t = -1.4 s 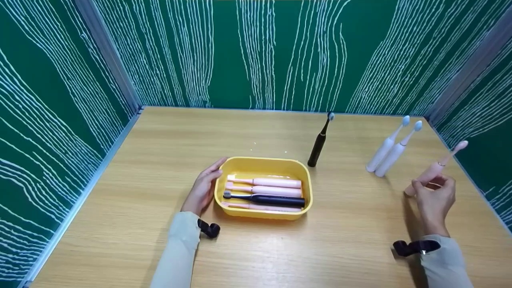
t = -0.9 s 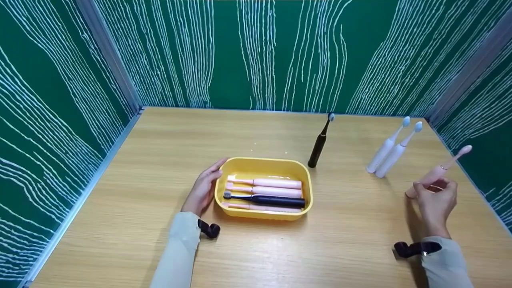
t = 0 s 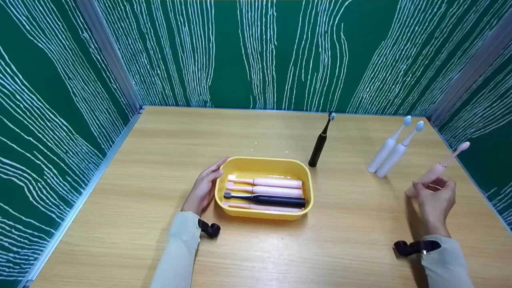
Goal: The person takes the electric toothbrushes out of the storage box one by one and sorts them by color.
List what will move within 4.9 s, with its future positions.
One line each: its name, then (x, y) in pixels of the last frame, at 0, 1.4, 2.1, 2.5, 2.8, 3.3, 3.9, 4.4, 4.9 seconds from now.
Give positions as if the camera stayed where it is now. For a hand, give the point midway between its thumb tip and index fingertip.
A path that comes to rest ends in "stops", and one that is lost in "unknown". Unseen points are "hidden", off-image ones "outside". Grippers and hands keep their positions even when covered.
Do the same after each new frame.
right hand: (433, 176) (446, 172) (432, 164) (405, 159) (387, 155) (353, 150) (315, 154) (294, 161) (282, 168)

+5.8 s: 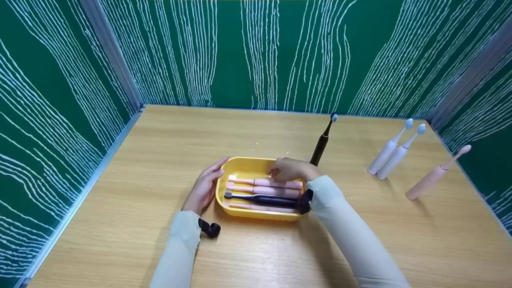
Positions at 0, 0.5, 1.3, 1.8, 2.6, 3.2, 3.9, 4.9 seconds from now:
pink electric toothbrush: (267, 182) (267, 182) (267, 183) (268, 183) (267, 183) (268, 182) (269, 177) (271, 170)
right hand: (280, 177) (284, 179) (285, 181) (289, 183) (287, 183) (287, 183) (287, 181) (289, 174)

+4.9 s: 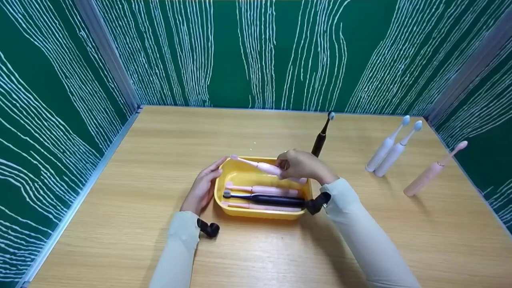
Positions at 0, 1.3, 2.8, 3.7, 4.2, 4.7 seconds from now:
pink electric toothbrush: (270, 169) (283, 157) (330, 151) (360, 152) (375, 155) (393, 160)
right hand: (287, 172) (302, 164) (344, 157) (370, 160) (383, 162) (399, 167)

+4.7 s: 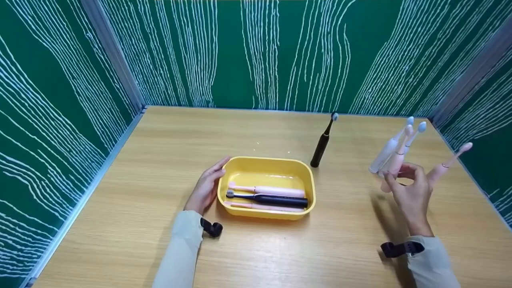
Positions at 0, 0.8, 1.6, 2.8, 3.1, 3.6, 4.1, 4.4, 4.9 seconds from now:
pink electric toothbrush: (397, 161) (422, 170) (437, 178) (441, 181) stops
right hand: (403, 168) (425, 175) (439, 181) (441, 184) (439, 184) (443, 183) (448, 181) (451, 181) (453, 180)

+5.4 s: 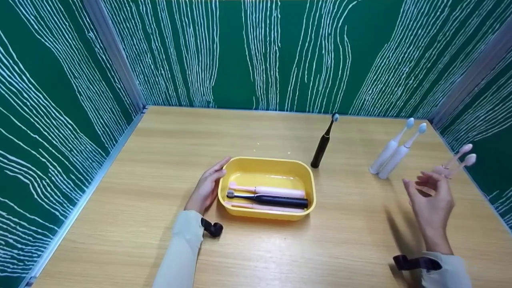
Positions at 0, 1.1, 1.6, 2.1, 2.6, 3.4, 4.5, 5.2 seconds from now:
right hand: (424, 174) (347, 164) (320, 163) (298, 169) (287, 178) (286, 186) (290, 191) (291, 189)

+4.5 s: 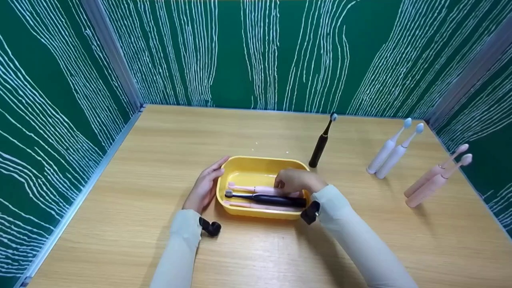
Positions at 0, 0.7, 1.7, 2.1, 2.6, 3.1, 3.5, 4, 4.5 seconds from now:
pink electric toothbrush: (266, 190) (268, 190) (269, 182) (270, 176) (274, 167) (284, 156) (297, 148) (315, 144) (334, 143)
right hand: (288, 191) (289, 188) (292, 184) (294, 181) (297, 174) (305, 166) (315, 160) (330, 157) (347, 157)

